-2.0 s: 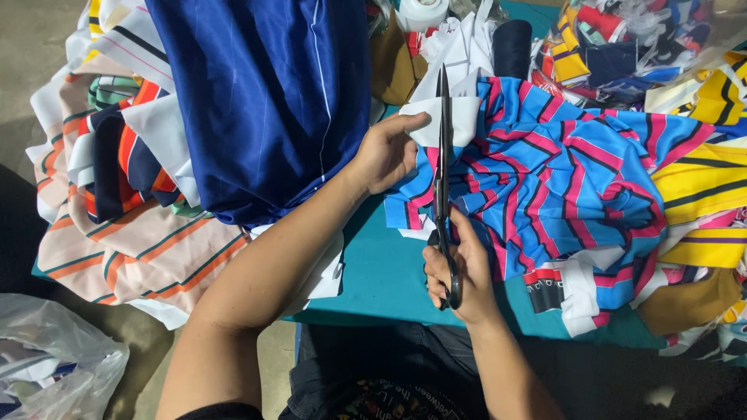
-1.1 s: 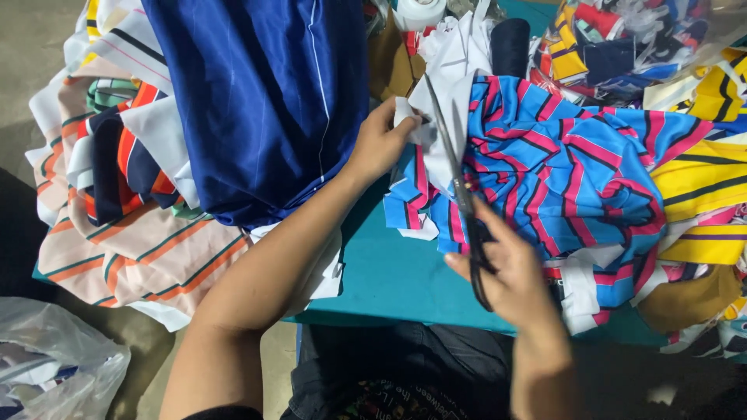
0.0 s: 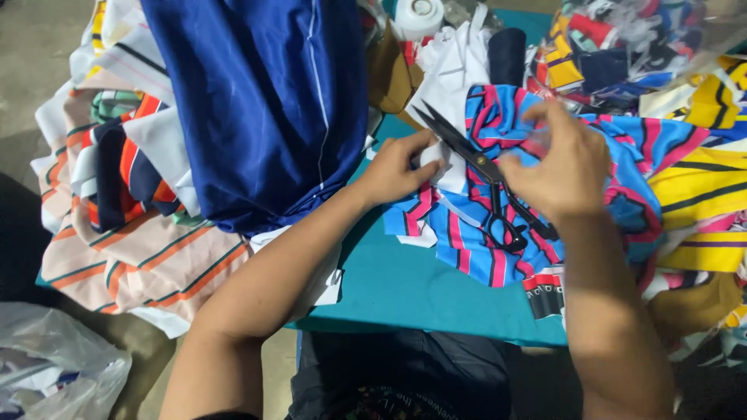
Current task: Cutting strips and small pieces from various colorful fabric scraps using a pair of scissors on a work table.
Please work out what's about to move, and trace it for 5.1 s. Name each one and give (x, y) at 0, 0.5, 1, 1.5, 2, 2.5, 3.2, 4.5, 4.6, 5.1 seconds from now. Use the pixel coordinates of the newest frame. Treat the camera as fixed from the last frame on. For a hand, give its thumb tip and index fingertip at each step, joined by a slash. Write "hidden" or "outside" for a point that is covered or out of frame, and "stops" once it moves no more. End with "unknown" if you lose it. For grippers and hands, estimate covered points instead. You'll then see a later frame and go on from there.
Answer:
blue and pink striped fabric strip with white ends: (430, 159) (444, 161) (446, 161) (439, 160) (430, 193) (428, 206) (464, 158) (473, 159) (471, 159) (453, 173)
left hand: (443, 164)/(441, 156) (444, 144)/(456, 146) (443, 137)/(458, 134) (444, 140)/(449, 138) (428, 127)/(429, 129) (417, 129)/(412, 132) (462, 164)/(471, 158) (450, 153)/(444, 170) (459, 154)/(454, 171) (460, 148)/(466, 128)
right hand: (510, 154)/(526, 124) (449, 183)/(441, 137) (443, 180)/(451, 133) (426, 192)/(424, 169) (435, 222)/(428, 218) (463, 247)/(423, 222) (474, 174)/(449, 132) (468, 159)/(446, 155) (466, 163)/(449, 175) (442, 179)/(432, 194)

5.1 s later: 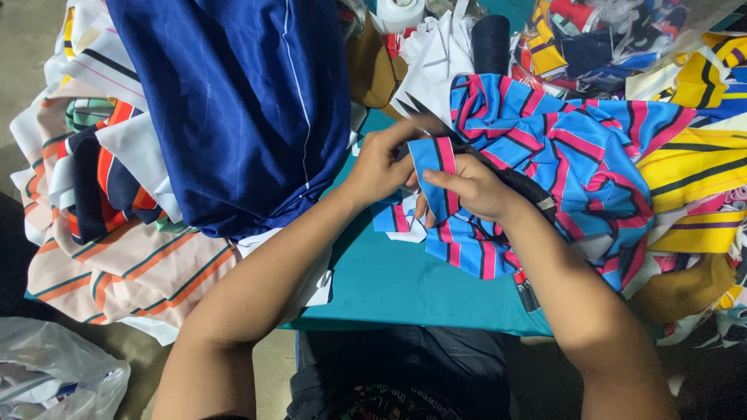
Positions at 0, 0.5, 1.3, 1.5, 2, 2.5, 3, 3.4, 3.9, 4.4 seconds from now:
blue and pink striped fabric strip with white ends: (434, 166) (426, 161) (419, 137) (419, 146) (424, 168) (444, 174) (430, 177) (435, 178) (452, 164) (450, 161)
left hand: (440, 140)/(444, 119) (426, 141)/(417, 169) (392, 109)/(399, 87) (393, 120)/(410, 120) (384, 110)/(393, 122) (429, 180)/(453, 128) (427, 139)/(430, 130) (418, 141)/(443, 130) (447, 175)/(434, 167) (441, 166)/(425, 183)
right hand: (424, 172)/(414, 188) (426, 165)/(422, 152) (429, 159)/(431, 173) (427, 164)/(433, 178) (454, 191)/(460, 197) (441, 146)/(446, 155) (439, 144)/(437, 152) (436, 155)/(439, 145) (473, 124)/(479, 114) (471, 126)/(489, 84)

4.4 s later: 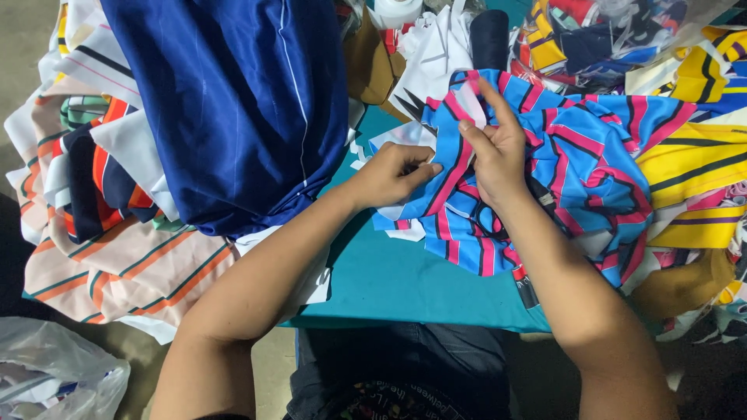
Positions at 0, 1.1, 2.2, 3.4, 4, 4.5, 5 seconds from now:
blue and pink striped fabric strip with white ends: (449, 157) (385, 134) (417, 158) (416, 196) (435, 140) (430, 147) (430, 151)
left hand: (440, 163)/(424, 181) (363, 92)/(359, 75) (417, 129)/(437, 101) (435, 146)/(451, 118) (421, 134)/(433, 126) (425, 130)/(429, 114) (436, 159)/(443, 133)
right hand: (470, 123)/(488, 80) (448, 132)/(449, 109) (417, 169)/(408, 167) (418, 175)/(415, 173) (451, 131)/(450, 137) (442, 142)/(441, 148) (437, 147)/(434, 154)

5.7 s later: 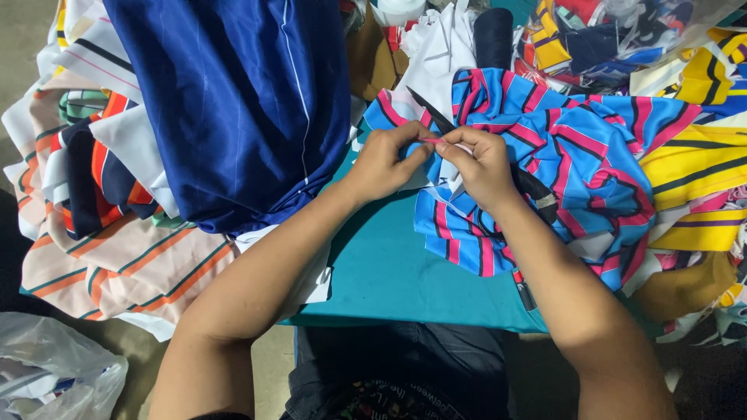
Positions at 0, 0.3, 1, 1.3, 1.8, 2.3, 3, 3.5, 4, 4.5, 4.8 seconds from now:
blue and pink striped fabric strip with white ends: (430, 147) (421, 147) (436, 152) (441, 157) (430, 157) (424, 161) (425, 157) (426, 160) (425, 154) (424, 153) (428, 160)
left hand: (427, 147)/(435, 144) (423, 138)/(426, 148) (424, 134)/(428, 128) (431, 145)/(439, 146) (424, 131)/(429, 121) (426, 130)/(432, 120) (427, 129)/(433, 124) (430, 126)/(424, 137) (441, 143)/(433, 144) (440, 149)/(441, 143) (430, 158)/(437, 158)
right hand: (436, 143)/(433, 150) (427, 161)/(428, 160) (457, 133)/(461, 114) (450, 141)/(448, 117) (433, 157)/(430, 140) (428, 165)/(428, 168) (424, 159)/(431, 168) (422, 169)/(428, 170) (431, 164)/(440, 173) (432, 163)/(439, 166) (434, 159)/(439, 153)

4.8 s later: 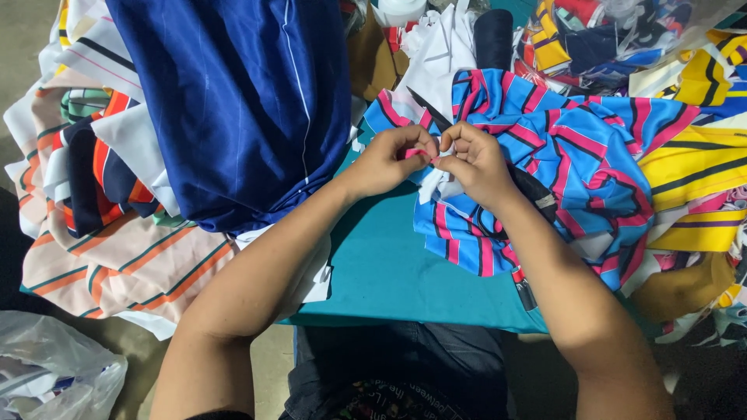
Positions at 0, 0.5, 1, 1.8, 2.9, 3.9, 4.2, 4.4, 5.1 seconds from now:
blue and pink striped fabric strip with white ends: (428, 160) (438, 161) (437, 165) (427, 147) (433, 151) stops
left hand: (431, 158)/(437, 159) (432, 159)/(436, 154) (437, 156)/(440, 154) (408, 121)/(410, 121) (433, 144)/(441, 143) (425, 150)/(433, 144) (423, 141)/(438, 141) (434, 144)/(442, 141) (428, 139)/(431, 132)
right hand: (435, 160)/(439, 153) (455, 146)/(452, 125) (449, 166)/(441, 141) (440, 144)/(446, 136) (455, 140)/(444, 131) (456, 130)/(451, 126) (448, 139)/(447, 122) (446, 146)/(444, 127) (438, 142)/(439, 130)

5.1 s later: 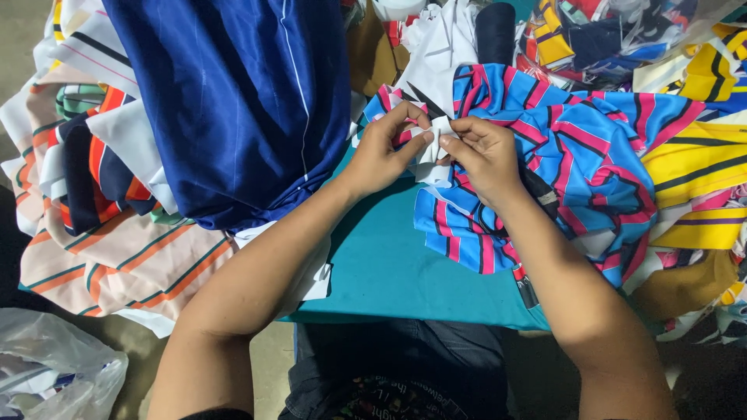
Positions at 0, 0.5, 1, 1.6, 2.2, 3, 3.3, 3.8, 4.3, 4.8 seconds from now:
blue and pink striped fabric strip with white ends: (434, 145) (432, 141) (432, 145) (429, 145) (458, 126) (487, 114) (452, 131) (420, 143) (424, 140) (437, 137)
bunch of white fabric pieces: (314, 279) (314, 279) (314, 279) (314, 279) (314, 279) (314, 279) (314, 279) (279, 290) (257, 272) (267, 203)
left hand: (429, 135)/(432, 127) (434, 129)/(446, 117) (432, 138)/(430, 131) (437, 135)/(427, 140) (443, 143)/(431, 150) (490, 133)/(474, 137) (434, 162)/(437, 131) (284, 284)/(306, 256) (298, 220)/(304, 198) (410, 136)/(419, 152)
right hand: (439, 138)/(440, 126) (442, 137)/(438, 129) (441, 135)/(438, 128) (435, 145)/(440, 140) (511, 99)/(516, 93) (508, 101)/(513, 89) (484, 114)/(477, 97) (478, 114)/(468, 104) stops

